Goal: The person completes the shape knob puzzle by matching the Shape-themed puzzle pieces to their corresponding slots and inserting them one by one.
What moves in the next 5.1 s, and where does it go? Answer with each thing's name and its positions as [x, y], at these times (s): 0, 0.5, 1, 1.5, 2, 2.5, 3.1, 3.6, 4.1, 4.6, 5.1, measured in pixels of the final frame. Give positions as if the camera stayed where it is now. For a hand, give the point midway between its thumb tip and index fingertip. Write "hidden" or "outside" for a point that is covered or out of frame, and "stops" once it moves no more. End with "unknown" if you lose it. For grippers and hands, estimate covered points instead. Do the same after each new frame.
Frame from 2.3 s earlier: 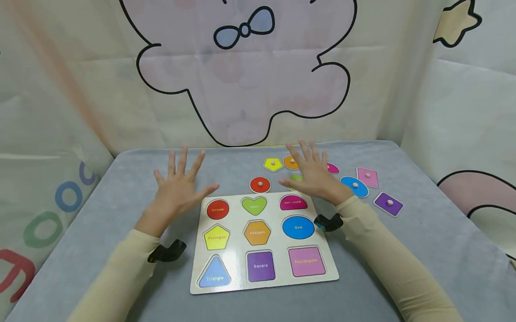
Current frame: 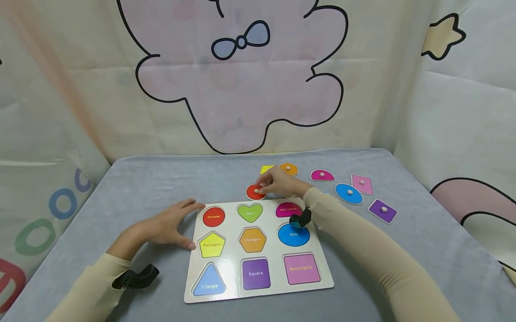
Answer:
red circle puzzle piece: [256, 192] [255, 193] [253, 191] [245, 193] [236, 197] [224, 205] [215, 213] [213, 214] stops
right hand: [260, 190] [259, 193] [257, 191] [249, 193] [239, 197] [228, 205] [218, 212] [216, 214] [214, 216] stops

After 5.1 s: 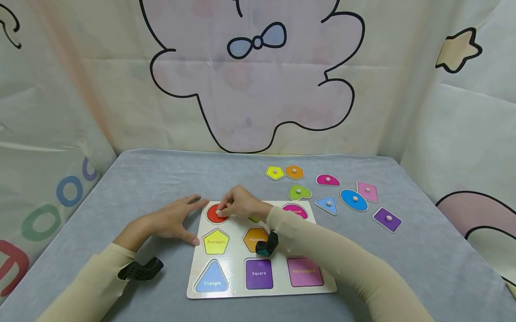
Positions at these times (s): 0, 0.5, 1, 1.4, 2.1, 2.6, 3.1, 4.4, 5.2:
right hand: [219, 215] [219, 213] [223, 202] [235, 201] [259, 190] [278, 175] [293, 175] [301, 192] [302, 183]

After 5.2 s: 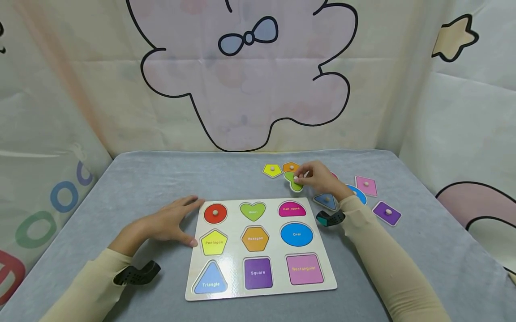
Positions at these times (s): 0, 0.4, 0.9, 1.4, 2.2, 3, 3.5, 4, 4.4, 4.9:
green heart puzzle piece: [294, 181] [292, 184] [284, 185] [279, 187] [258, 199] [253, 211] stops
right hand: [299, 180] [297, 185] [289, 186] [283, 188] [265, 200] [259, 212] stops

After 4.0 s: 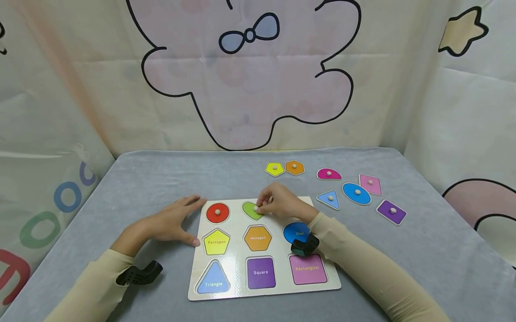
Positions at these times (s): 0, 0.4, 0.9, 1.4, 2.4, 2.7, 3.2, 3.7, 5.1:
right hand: [260, 212] [260, 212] [259, 212] [259, 211] [272, 191] [284, 178] [306, 162] [325, 160] [334, 174]

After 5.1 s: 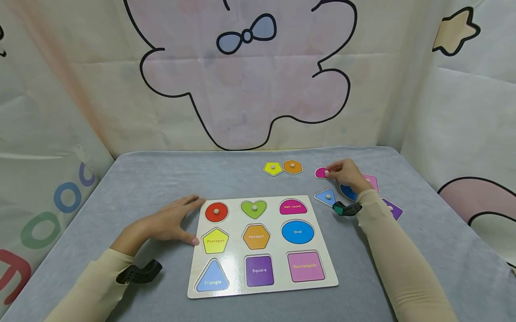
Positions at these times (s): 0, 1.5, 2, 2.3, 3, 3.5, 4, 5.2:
magenta half-round puzzle piece: [325, 173] [317, 170] [309, 180] [304, 186] [295, 200] [294, 207] stops
right hand: [331, 173] [323, 169] [312, 180] [308, 186] [299, 201] [297, 208] [296, 209] [291, 196]

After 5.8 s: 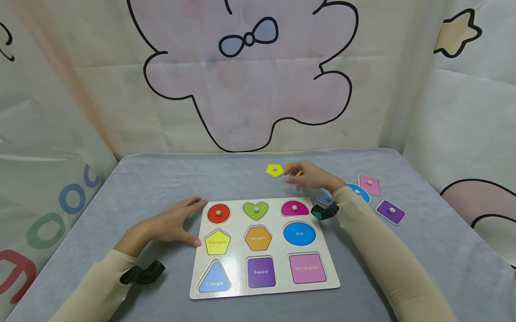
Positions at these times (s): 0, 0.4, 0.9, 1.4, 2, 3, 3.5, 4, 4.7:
yellow pentagon puzzle piece: [275, 170] [275, 170] [274, 171] [274, 170] [273, 170] [269, 169] [263, 172] [254, 179] [243, 189]
right hand: [288, 179] [285, 173] [279, 168] [278, 169] [278, 169] [273, 168] [268, 172] [259, 179] [247, 190]

